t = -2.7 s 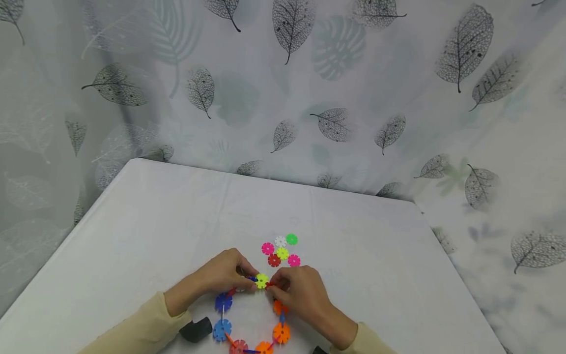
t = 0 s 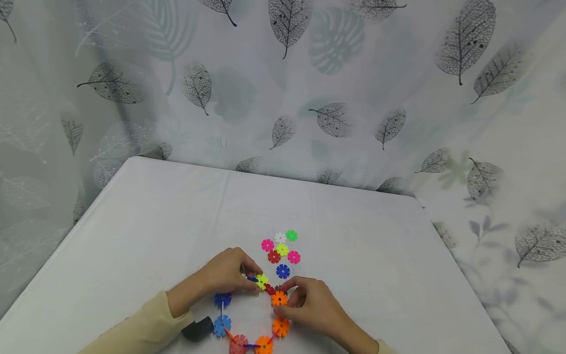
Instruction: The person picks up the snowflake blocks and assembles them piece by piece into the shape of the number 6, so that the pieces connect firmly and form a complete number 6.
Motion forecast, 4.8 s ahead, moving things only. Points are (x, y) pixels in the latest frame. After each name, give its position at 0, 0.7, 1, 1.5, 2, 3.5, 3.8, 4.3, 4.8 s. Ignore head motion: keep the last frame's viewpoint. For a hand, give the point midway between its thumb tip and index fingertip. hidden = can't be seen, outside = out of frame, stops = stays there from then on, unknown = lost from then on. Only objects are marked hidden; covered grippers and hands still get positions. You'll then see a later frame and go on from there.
left hand: (263, 285) (263, 287) (263, 288) (247, 276) (230, 294) (218, 299) (213, 322) (214, 320) (216, 316)
right hand: (278, 302) (280, 298) (278, 299) (280, 303) (281, 304) (306, 274) (312, 269) (313, 283) (306, 300)

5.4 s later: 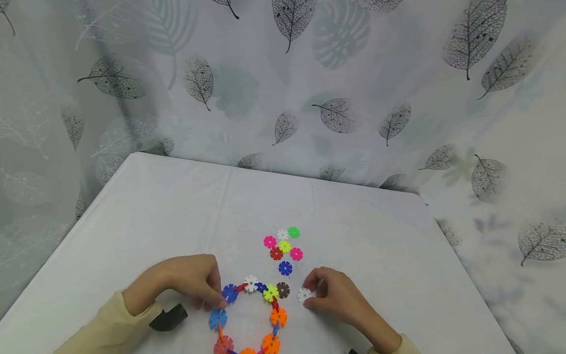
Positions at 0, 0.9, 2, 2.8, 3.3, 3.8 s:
white snowflake block: (304, 295) (279, 265) (240, 276) (238, 282) stops
left hand: (221, 307) (230, 294) stops
right hand: (306, 297) (281, 262) (241, 269) (240, 278) stops

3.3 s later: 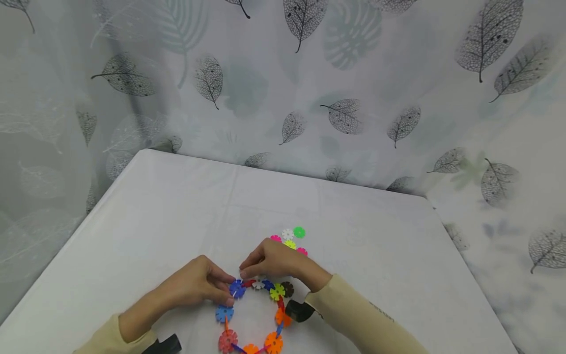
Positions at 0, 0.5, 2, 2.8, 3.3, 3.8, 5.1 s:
pink snowflake block: (302, 253) (302, 253) (302, 253) (302, 253) (301, 254) (296, 256) (253, 263)
left hand: (236, 294) (237, 294) (246, 275) (245, 279) stops
right hand: (242, 275) (244, 275) (299, 210) (311, 247) (305, 255) (300, 252) (258, 260)

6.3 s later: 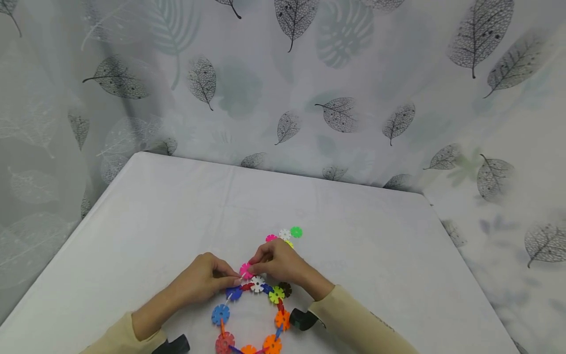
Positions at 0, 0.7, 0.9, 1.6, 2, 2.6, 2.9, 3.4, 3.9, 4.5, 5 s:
yellow snowflake block: (289, 244) (289, 244) (289, 244) (289, 244) (289, 244) (286, 247) (286, 247) (274, 252) (259, 257) (257, 260) (255, 260)
left hand: (243, 283) (243, 284) (243, 283) (240, 279) (243, 270) (247, 274) stops
right hand: (252, 269) (254, 262) (260, 258) (295, 232) (298, 228) (291, 246) (290, 248) (280, 250) (266, 255) (263, 258) (262, 258)

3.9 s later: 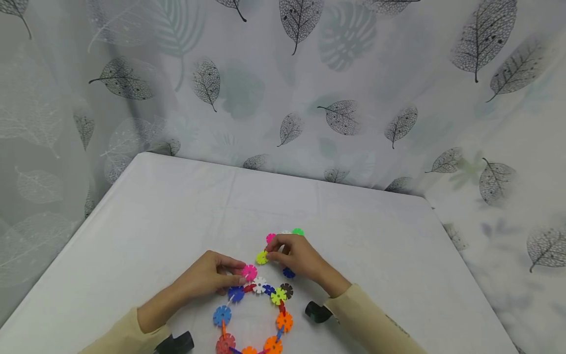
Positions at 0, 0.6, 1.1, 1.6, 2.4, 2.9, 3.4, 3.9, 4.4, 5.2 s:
left hand: (248, 275) (248, 275) (248, 276) (248, 275) (249, 276) (249, 276) (249, 273) (252, 263) stops
right hand: (268, 256) (265, 259) (264, 259) (260, 260) (259, 261) (277, 234) (290, 217) (299, 218) (303, 230) (301, 234)

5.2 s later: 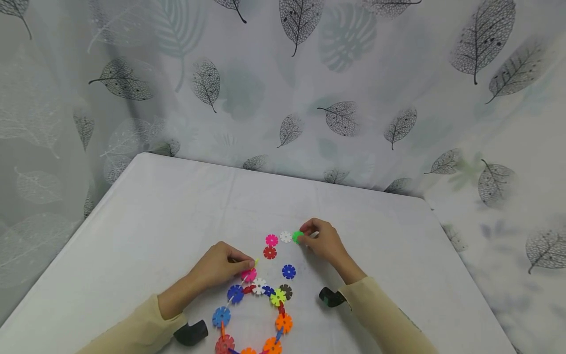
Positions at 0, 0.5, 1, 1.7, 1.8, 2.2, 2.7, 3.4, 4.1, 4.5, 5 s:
green snowflake block: (298, 237) (275, 248) (265, 252) (260, 257) stops
dark blue snowflake block: (288, 271) (288, 271) (288, 271) (288, 271) (288, 271) (288, 271) (288, 271) (288, 271) (288, 271) (289, 269) (279, 254)
left hand: (255, 266) (255, 267) (255, 266) (256, 266) (256, 266) (257, 263) (261, 256) stops
right hand: (301, 235) (278, 244) (269, 249) (263, 254) (263, 254) (268, 251) (283, 232) (316, 223) (293, 267) (291, 270) (281, 255)

